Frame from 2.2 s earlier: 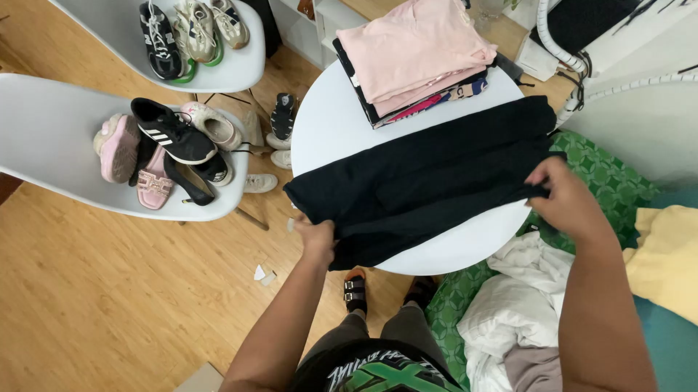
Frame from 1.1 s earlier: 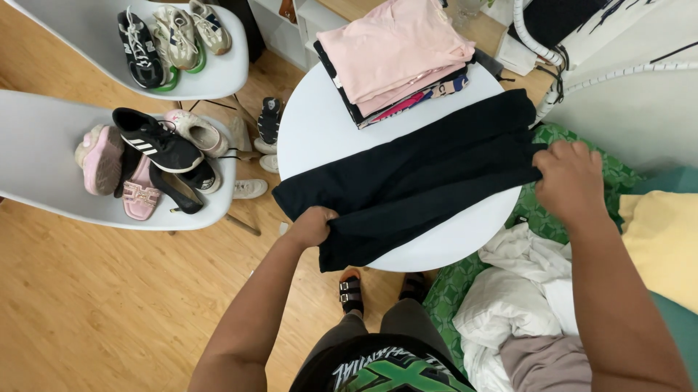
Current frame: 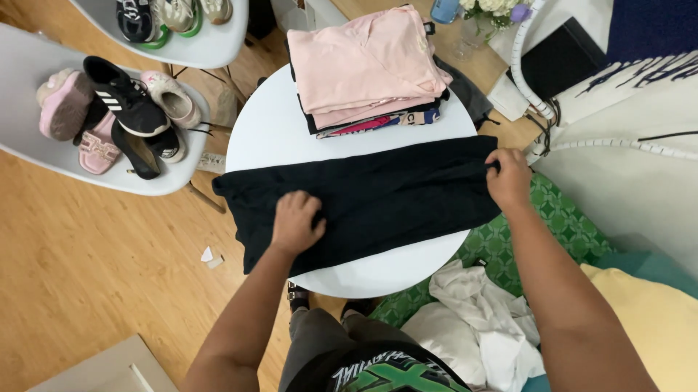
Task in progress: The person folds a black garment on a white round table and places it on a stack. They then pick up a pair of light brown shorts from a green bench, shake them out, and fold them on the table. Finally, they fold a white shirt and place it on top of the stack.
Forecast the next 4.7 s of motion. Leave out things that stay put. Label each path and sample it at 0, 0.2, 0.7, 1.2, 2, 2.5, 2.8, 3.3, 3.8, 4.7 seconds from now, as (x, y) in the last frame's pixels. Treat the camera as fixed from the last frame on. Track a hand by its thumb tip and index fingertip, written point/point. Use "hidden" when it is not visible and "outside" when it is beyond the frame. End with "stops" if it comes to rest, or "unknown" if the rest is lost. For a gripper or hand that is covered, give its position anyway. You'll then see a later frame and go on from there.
black garment: (365, 204) (366, 202) (362, 202) (364, 207) (374, 199) (366, 198) (365, 198) (371, 198) (438, 175) (363, 194)
left hand: (319, 219)/(316, 201) (320, 224)/(321, 208) (291, 198)/(291, 195) (318, 210)/(310, 198) (298, 203)/(299, 198) (300, 214)/(306, 206) (308, 230)/(305, 210) (414, 230)/(410, 190) (485, 196)/(493, 168) (332, 191)/(340, 191)
right hand: (491, 168)/(490, 161) (501, 156)/(502, 149) (471, 190)/(473, 186) (401, 182)/(404, 166) (501, 146)/(505, 135) (478, 171)/(480, 168) (477, 165)/(503, 166) (485, 174)/(494, 171) (585, 139)/(586, 128) (380, 192)/(377, 181)

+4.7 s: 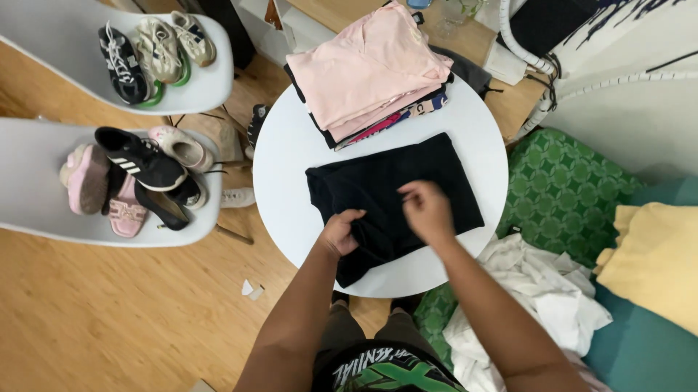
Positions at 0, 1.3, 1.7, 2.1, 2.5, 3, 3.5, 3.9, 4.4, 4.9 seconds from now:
black garment: (393, 205) (446, 203) (474, 190) (466, 207) (460, 188) (429, 41) (372, 86) stops
left hand: (361, 209)/(368, 207) (426, 195)/(423, 204) (449, 198)/(469, 193) (448, 189)/(469, 182) (401, 171)/(426, 166) (344, 88)/(336, 51) (326, 127)/(302, 105) (331, 126)/(297, 96) (476, 249)/(495, 249) (529, 361)/(555, 366)
right hand: (410, 199)/(404, 189) (468, 206)/(485, 164) (479, 256)/(484, 220) (561, 232)/(508, 252) (573, 182)/(553, 147) (542, 53)/outside (432, 105)/(441, 92) (447, 115)/(443, 117) (534, 291)/(534, 285) outside

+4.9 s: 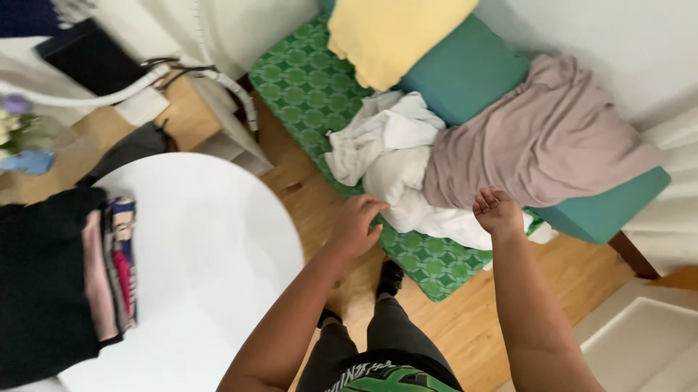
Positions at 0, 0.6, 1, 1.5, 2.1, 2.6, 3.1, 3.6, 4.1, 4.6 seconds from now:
light brown elastic-edged cloth: (534, 142) (534, 142) (549, 151) (550, 136) (373, 156) (436, 196) (460, 164) (447, 161) (451, 177) (420, 217)
left hand: (380, 226)/(388, 208) (440, 200)/(448, 176) (452, 198)/(459, 175) (500, 175)/(488, 155) (402, 155)/(404, 144) (439, 169)/(440, 125) (462, 145)/(451, 134) (487, 92)/(466, 55) (476, 68)/(472, 32) (526, 193)/(549, 152)
right hand: (493, 190)/(491, 187) (546, 172)/(558, 194) (563, 177)/(575, 186) (526, 179)/(518, 179) (494, 238)/(484, 226) (531, 190)/(531, 179) (483, 224)/(497, 213) (565, 218)/(594, 211) (558, 205)/(550, 173) (473, 215)/(500, 164)

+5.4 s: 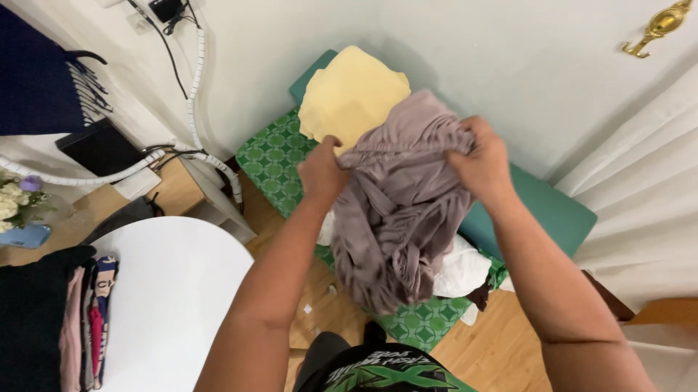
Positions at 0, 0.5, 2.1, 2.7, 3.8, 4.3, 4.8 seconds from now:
light brown elastic-edged cloth: (398, 207) (462, 166) (474, 204) (455, 157) (402, 251) (410, 224) (484, 121)
left hand: (352, 176)/(341, 150) (317, 115)/(314, 106) (315, 166)/(310, 160) unknown
right hand: (450, 150)/(458, 130) (602, 131)/(634, 105) unknown

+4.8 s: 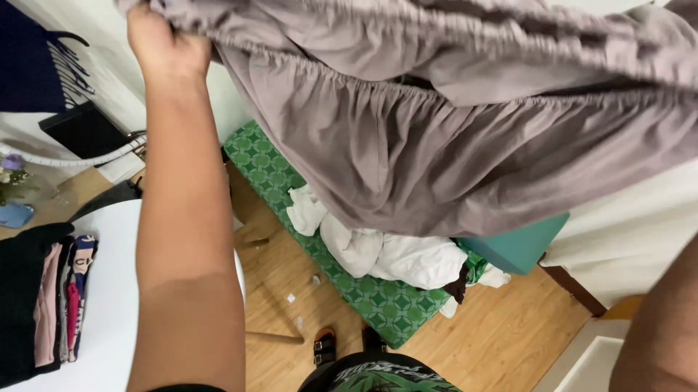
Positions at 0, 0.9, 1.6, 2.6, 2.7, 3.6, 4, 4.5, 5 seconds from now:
light brown elastic-edged cloth: (436, 120) (418, 233) (399, 198) (378, 220) (380, 223) (400, 167) (394, 150) (364, 188) (302, 232)
left hand: outside (277, 203)/(271, 194) (410, 137)/(431, 91) (387, 139)/(386, 118) (396, 138)/(398, 120) (341, 191)/(331, 165) (296, 103)/(303, 82) (279, 179)/(290, 157) (234, 208)/(246, 186)
right hand: (694, 149)/(677, 152) (564, 242)/(556, 250) (399, 147)/(409, 99) (374, 189)/(370, 154) (367, 183)/(367, 151) (459, 128)/(462, 107) (491, 105)/(491, 94) (422, 135)/(417, 120) (341, 140)/(335, 130)

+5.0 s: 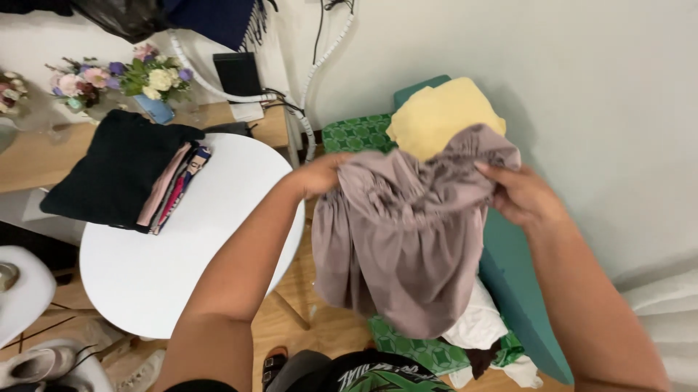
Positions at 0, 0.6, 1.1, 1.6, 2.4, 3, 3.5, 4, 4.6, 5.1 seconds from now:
light brown elastic-edged cloth: (404, 229) (297, 96) (252, 219) (235, 220) (238, 222) (239, 231) (205, 243) (190, 237) (225, 233) (228, 236)
left hand: (358, 181)/(375, 168) (174, 37)/(184, 32) (198, 246)/(220, 252) (151, 269)/(151, 240) (233, 288)/(186, 275) (140, 299)/(107, 280) (110, 290)/(39, 264) (127, 227)/(109, 204) (153, 216)/(141, 197) (141, 225)/(144, 214)
right hand: (482, 164)/(477, 154) (361, 134)/(354, 113) (228, 319)/(242, 283) (233, 325)/(250, 315) (239, 339)/(234, 298) (236, 306)/(218, 281) (273, 259)/(271, 256) (248, 175)/(247, 164) (246, 151)/(236, 131) (277, 150)/(268, 147)

